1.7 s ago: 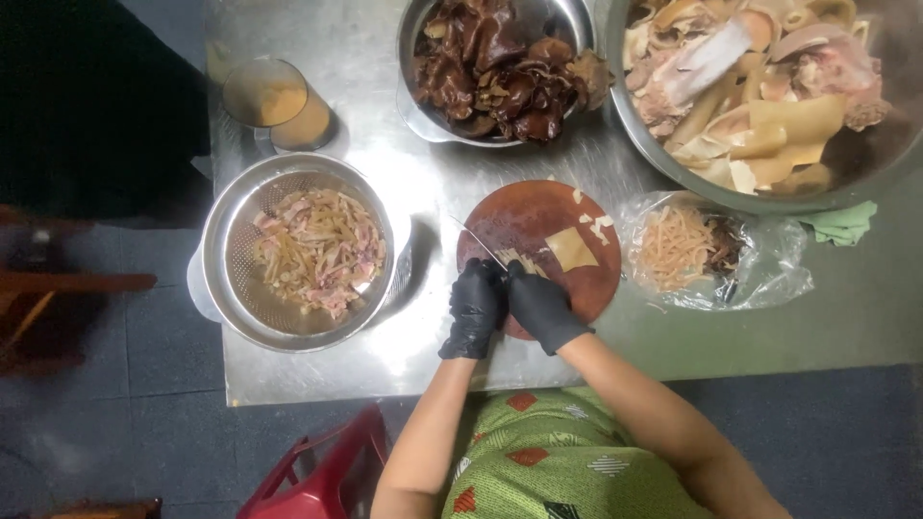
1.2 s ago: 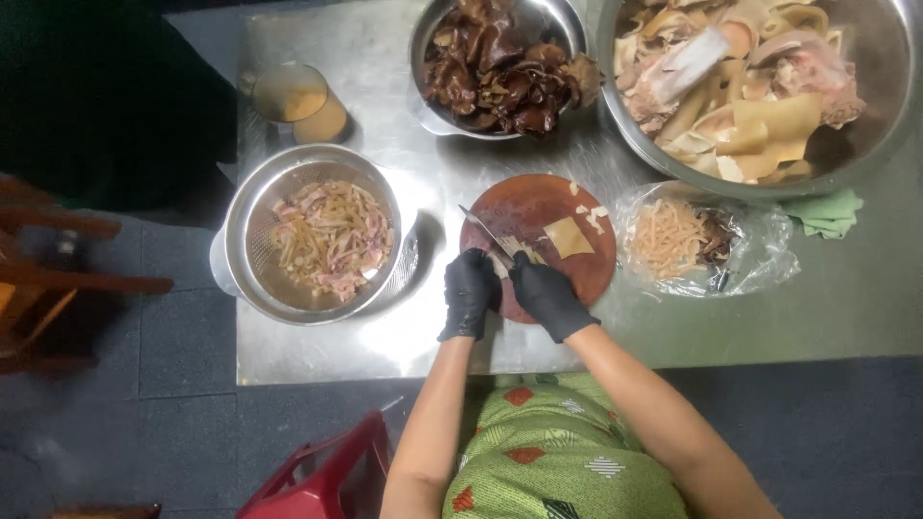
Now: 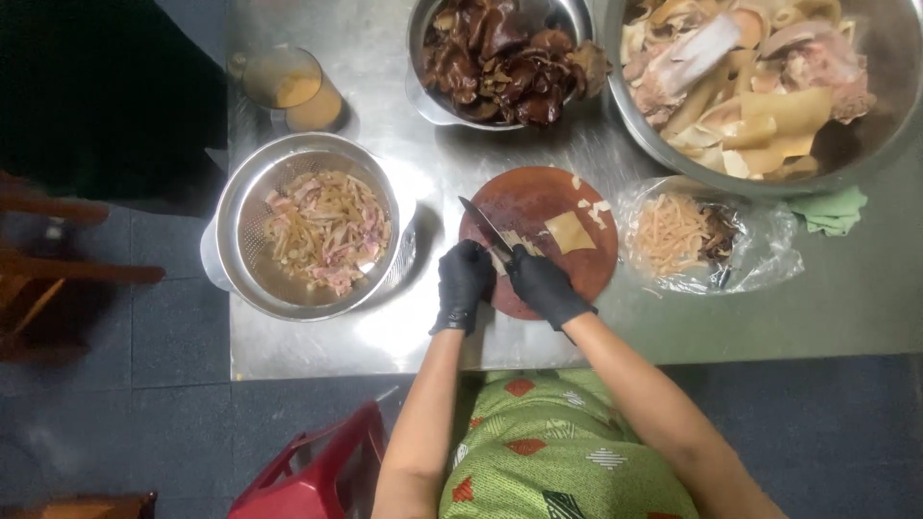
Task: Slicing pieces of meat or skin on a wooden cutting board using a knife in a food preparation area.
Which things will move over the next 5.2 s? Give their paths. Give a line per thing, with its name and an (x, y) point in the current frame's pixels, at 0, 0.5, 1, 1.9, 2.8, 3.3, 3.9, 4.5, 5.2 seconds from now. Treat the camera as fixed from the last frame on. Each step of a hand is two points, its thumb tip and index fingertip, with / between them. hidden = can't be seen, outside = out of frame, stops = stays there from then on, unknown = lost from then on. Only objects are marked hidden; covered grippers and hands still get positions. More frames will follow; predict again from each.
kitchen knife with black handle: (505, 251) (510, 268) (505, 261) (500, 264) (575, 282) (554, 325) (514, 278) (550, 254) (564, 257)
small pale piece of pork skin: (513, 249) (518, 249) (520, 249) (521, 249) (534, 250) (446, 245) (296, 236) hidden hidden
left hand: (482, 253)/(483, 251) (494, 250)/(492, 248) (492, 252)/(492, 251) (480, 255)/(480, 256) (541, 256)/(524, 228) (525, 249)/(518, 224) (240, 207)/(226, 191) (329, 230)/(328, 214) (304, 232)/(278, 208)
right hand: (509, 268)/(515, 255) (522, 286)/(524, 266) (516, 278)/(516, 262) (507, 281)/(514, 266) (578, 303)/(570, 302) (539, 319)/(533, 315) (520, 301)/(518, 303) (545, 269)/(551, 277) (555, 272)/(557, 281)

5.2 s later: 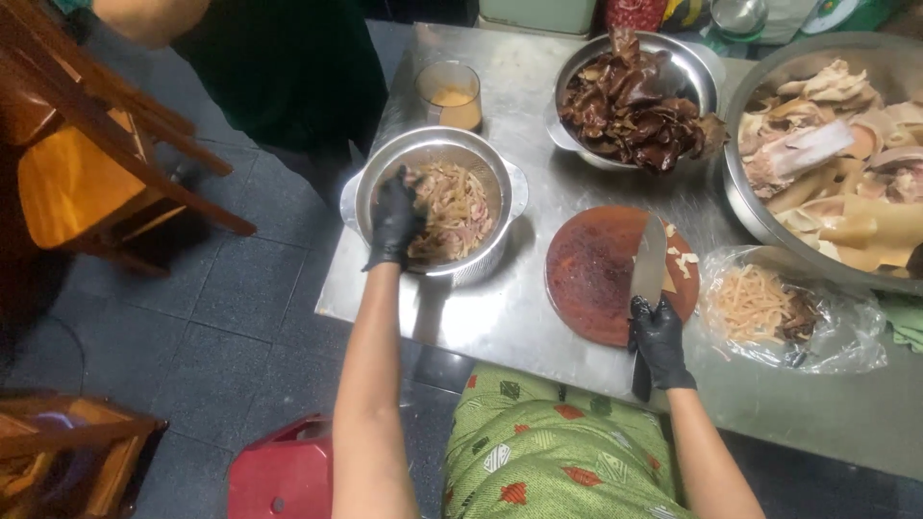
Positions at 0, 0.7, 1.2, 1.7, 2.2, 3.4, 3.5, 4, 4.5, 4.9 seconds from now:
kitchen knife with black handle: (646, 288) (650, 288) (689, 306) (723, 344) (649, 310) (609, 279) (622, 282) (616, 280) (608, 272) (605, 280)
square tan piece of pork skin: (663, 275) (663, 275) (663, 275) (649, 280) (597, 264) (598, 276) (596, 270) (587, 275) (594, 276) (595, 286)
left hand: (427, 201)/(414, 175) (392, 187)/(394, 171) (527, 216)/(529, 209) (648, 286)/(638, 275) (604, 265)/(602, 250) (586, 281)/(585, 270) (601, 278)/(597, 268) (580, 270)/(578, 260) (587, 274)/(583, 266) (590, 286)/(591, 265)
right hand: (634, 300)/(634, 309) (638, 302)/(639, 300) (671, 311)/(669, 320) (707, 346)/(709, 344) (640, 325)/(636, 337) (609, 304)/(622, 286) (621, 299)/(622, 297) (614, 302)/(625, 289) (607, 295)/(621, 277) (604, 288)/(639, 280)

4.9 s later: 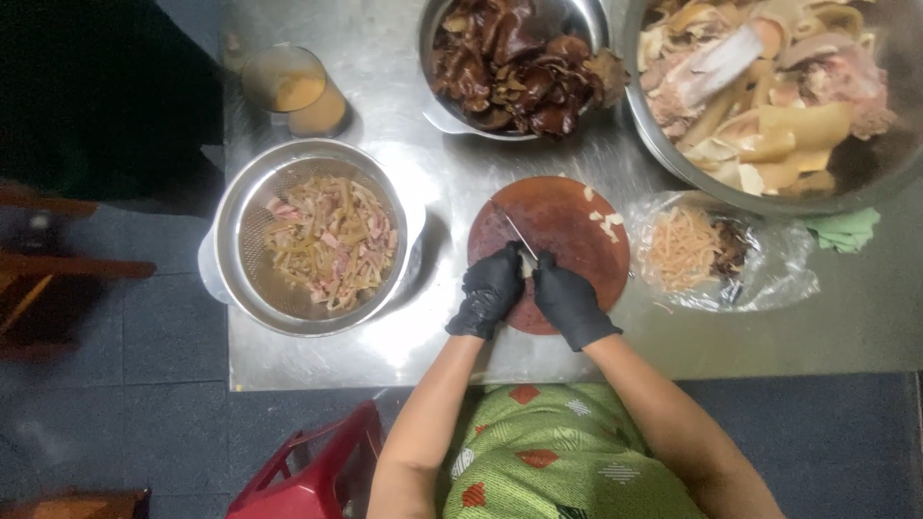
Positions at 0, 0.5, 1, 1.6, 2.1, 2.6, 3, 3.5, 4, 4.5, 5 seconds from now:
kitchen knife with black handle: (534, 257) (533, 250) (526, 259) (507, 248) (513, 246) (514, 251) (513, 243) (519, 259) (510, 257) (522, 269) (517, 259)
square tan piece of pork skin: (525, 267) (522, 269) (517, 260) (503, 255) (504, 256) (507, 255) (509, 266) (512, 251) stops
left hand: (520, 269)/(516, 242) (516, 260)/(514, 251) (511, 255)/(507, 249) (502, 264)/(501, 249) (495, 255)/(489, 247) (503, 255)/(500, 244) (499, 265)/(501, 252) (499, 259)/(500, 253) (499, 263)/(497, 255) (509, 263)/(501, 264) (507, 262)/(502, 261)
right hand: (536, 265)/(568, 249) (541, 278)/(551, 248) (535, 282)/(539, 258) (514, 271)/(517, 258) (521, 267)/(526, 243) (523, 270)/(527, 249) (520, 258)/(525, 242) (522, 280)/(533, 266) (517, 285)/(520, 269) (534, 292)/(535, 279) (533, 276)/(535, 273)

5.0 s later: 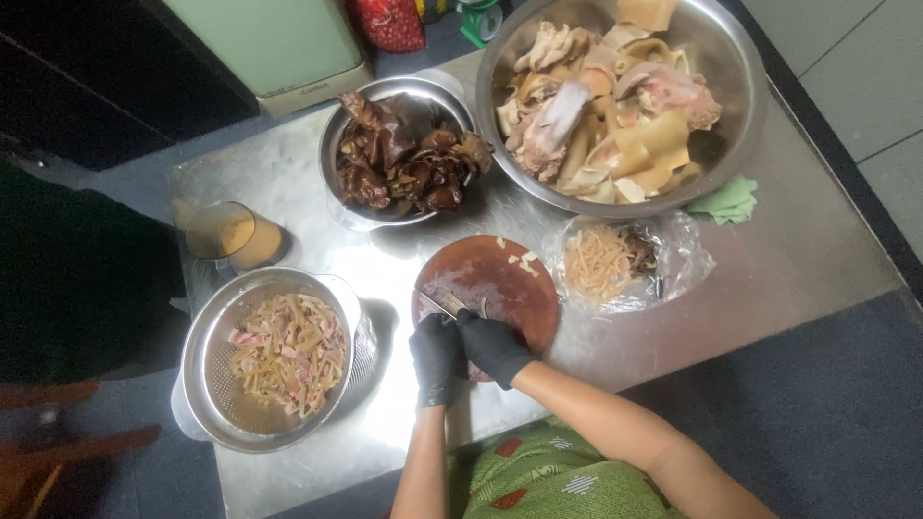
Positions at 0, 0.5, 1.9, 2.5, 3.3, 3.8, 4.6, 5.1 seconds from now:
kitchen knife with black handle: (454, 317) (465, 323) (471, 329) (468, 326) (505, 304) (509, 328) (480, 333) (521, 308)
square tan piece of pork skin: (451, 307) (458, 312) (458, 316) (459, 311) (463, 312) (396, 336) (275, 380) hidden
left hand: (452, 321)/(449, 322) (445, 324)/(443, 319) (437, 321)/(440, 325) (442, 316)/(444, 316) (428, 324)/(425, 303) (486, 300)/(464, 281) (237, 348)/(208, 346) (332, 252)/(311, 239)
right hand: (472, 328)/(474, 324) (477, 333)/(478, 319) (487, 351)/(483, 331) (483, 345)/(480, 325) (503, 326)/(501, 316) (506, 342)/(501, 336) (480, 354)/(488, 348) (512, 305)/(521, 286)

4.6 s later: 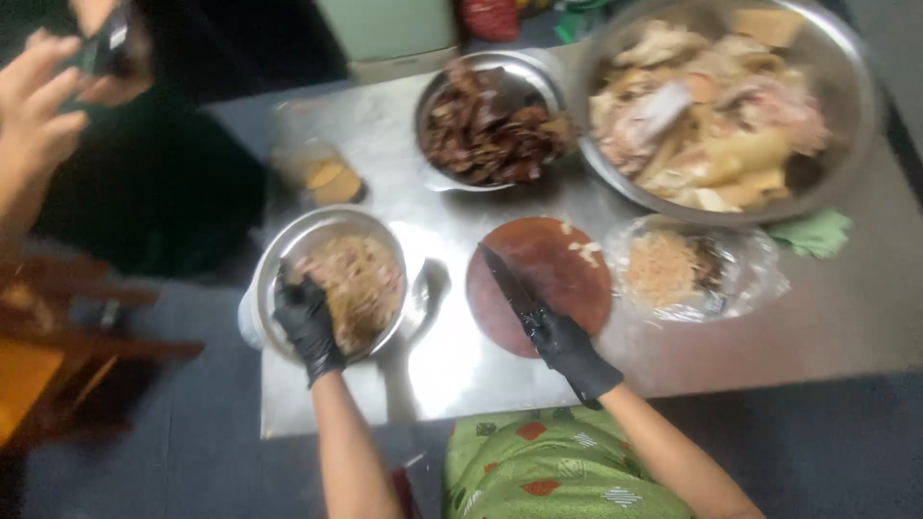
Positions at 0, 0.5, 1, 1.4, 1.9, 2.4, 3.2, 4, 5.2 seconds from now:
kitchen knife with black handle: (526, 307) (571, 292) (542, 257) (539, 257) (559, 296) (571, 285) (582, 288) (540, 326) (530, 312)
whitish wedge of pork skin: hidden hidden hidden hidden hidden (640, 147) (523, 266) (520, 300) (506, 284)
left hand: (307, 268)/(283, 260) (408, 199)/(394, 182) (670, 186)/(691, 145) (693, 181)/(684, 180) (665, 189)/(665, 178) (630, 166)/(650, 125) (507, 265)/(502, 257) (511, 303)/(500, 303) (515, 301)/(503, 316)
right hand: (523, 326)/(530, 324) (564, 287)/(575, 273) (582, 271)/(590, 267) (611, 278)/(622, 268) (622, 286)/(635, 269) (593, 272)/(609, 245) (572, 299)/(587, 257) (548, 346)/(544, 331) (536, 323)/(536, 310)

